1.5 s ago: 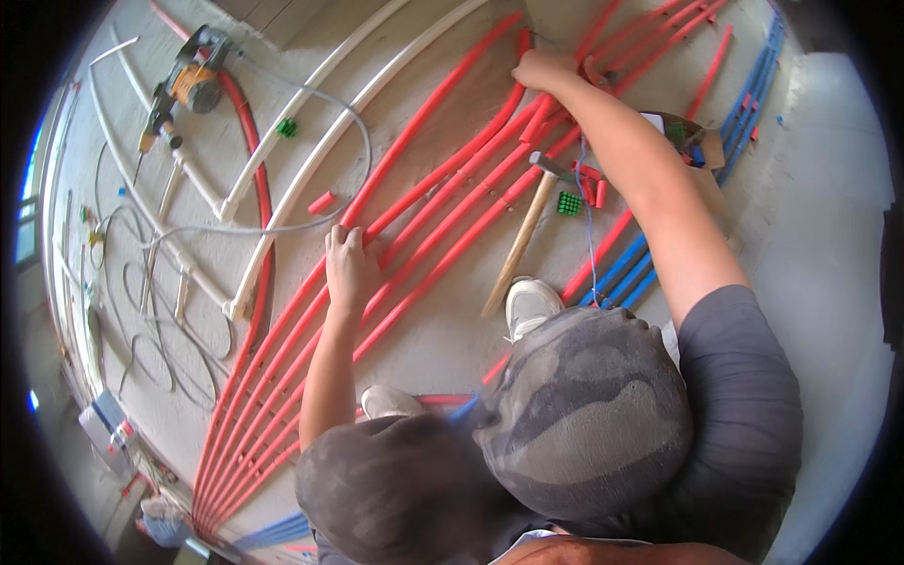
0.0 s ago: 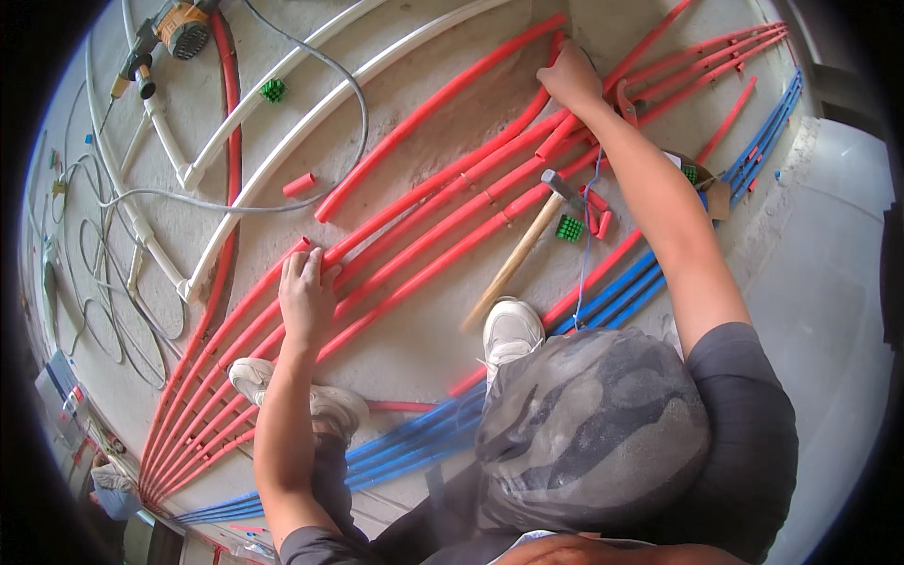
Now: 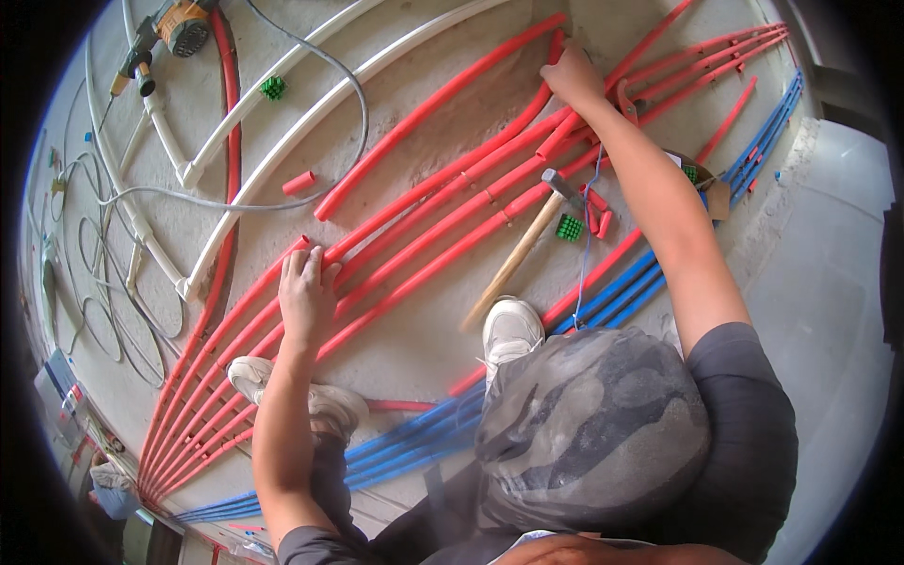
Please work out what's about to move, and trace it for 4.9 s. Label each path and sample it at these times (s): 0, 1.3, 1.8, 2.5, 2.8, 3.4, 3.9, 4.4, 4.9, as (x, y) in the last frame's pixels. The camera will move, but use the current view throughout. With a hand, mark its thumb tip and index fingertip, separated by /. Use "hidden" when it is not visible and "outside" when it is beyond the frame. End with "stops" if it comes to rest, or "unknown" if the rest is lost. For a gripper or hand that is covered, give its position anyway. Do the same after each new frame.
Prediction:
bent red conduit pipe: (455, 168) (465, 174) (548, 273) (452, 256) (463, 238) (370, 238) (351, 241) (407, 242) (388, 368)
left hand: (332, 265)/(321, 247) (421, 202)/(435, 235) (523, 294)/(491, 314) (437, 246)/(433, 306) (447, 227)/(451, 280) (357, 226)/(378, 264) (339, 241)/(362, 277) (400, 238)/(430, 266) (421, 255)/(451, 284)
right hand: (550, 65)/(566, 47) (696, 155)/(666, 170) (651, 265)/(676, 214) (545, 185)/(577, 215) (542, 146)/(570, 185) (394, 143)/(433, 166) (374, 159)/(416, 164) (485, 208)/(523, 236) (546, 239)/(529, 261)

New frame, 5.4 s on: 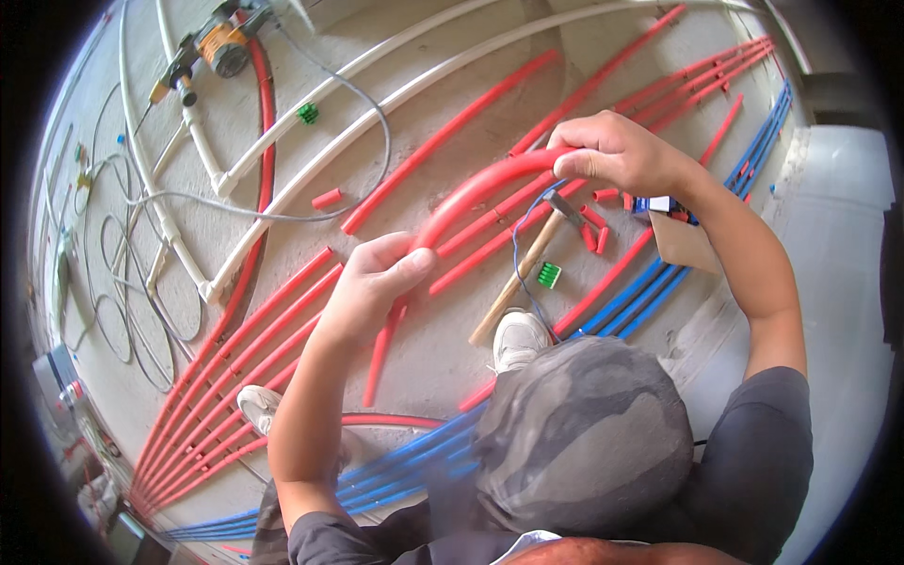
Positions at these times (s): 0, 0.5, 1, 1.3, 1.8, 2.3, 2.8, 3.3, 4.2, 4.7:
bent red conduit pipe: (445, 216) (425, 132) hidden (118, 222) (535, 280) (454, 389) (442, 378) (426, 180) (450, 199) (449, 200)
long dark grey pipe-bending spring with blue pull wire: hidden hidden (477, 242) (513, 285) (521, 299) stops
left hand: (427, 241)/(434, 265) (354, 168)/(334, 211) unknown
right hand: (557, 168)/(559, 170) (604, 212)/(599, 202) (619, 287)/(624, 280) (621, 306)/(612, 291) (758, 121)/(753, 151) (733, 230)/(693, 310) (719, 232)/(682, 309) (509, 115)/(504, 111) (492, 171)/(492, 158) (446, 209)/(440, 204)

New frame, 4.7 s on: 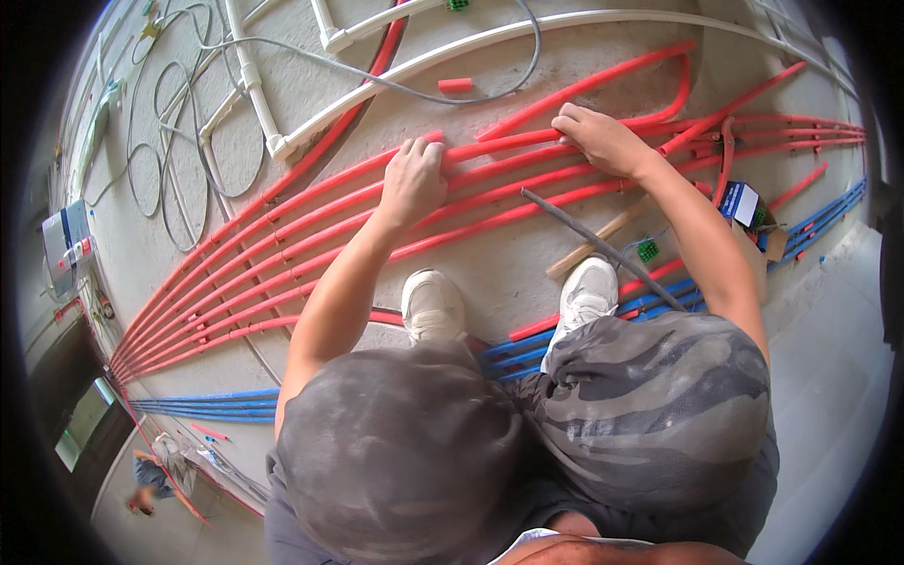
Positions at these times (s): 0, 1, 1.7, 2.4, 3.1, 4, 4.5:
left hand: (433, 173)/(439, 150) (454, 174)/(439, 160) (448, 176)/(439, 161) (439, 171)/(434, 157) stops
right hand: (566, 139)/(563, 132) (575, 143)/(570, 133) (541, 148)/(536, 140) (659, 63)/(665, 73) (670, 60)/(701, 65) (675, 59)/(688, 63) (660, 70)/(670, 76)

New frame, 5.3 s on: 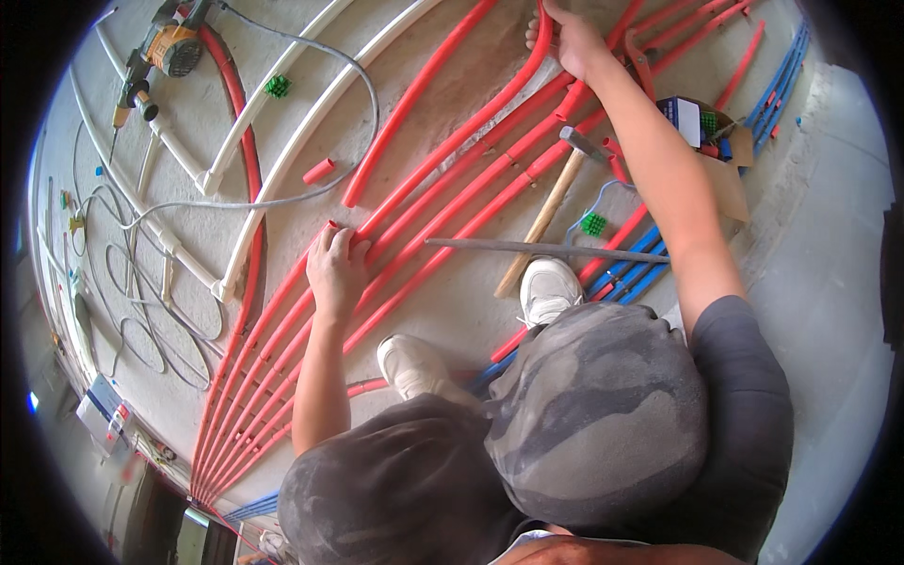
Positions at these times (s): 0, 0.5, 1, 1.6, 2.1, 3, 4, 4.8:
bent red conduit pipe: (460, 137) (482, 111) (463, 126) (463, 135) (465, 136) (469, 138) (484, 98) (468, 112)
left hand: (364, 244)/(352, 233) (390, 207)/(381, 204) (368, 233)/(361, 218) (366, 237)/(360, 223) (362, 243)/(356, 233) (364, 240)/(359, 237) (336, 236)/(313, 228) (344, 225)/(336, 211)
right hand: (548, 1)/(534, 12) outside (529, 10)/(519, 21) (523, 17)/(542, 23) (523, 12)/(541, 30) (530, 13)/(545, 22) (555, 1)/(553, 4) (543, 17)/(555, 14)

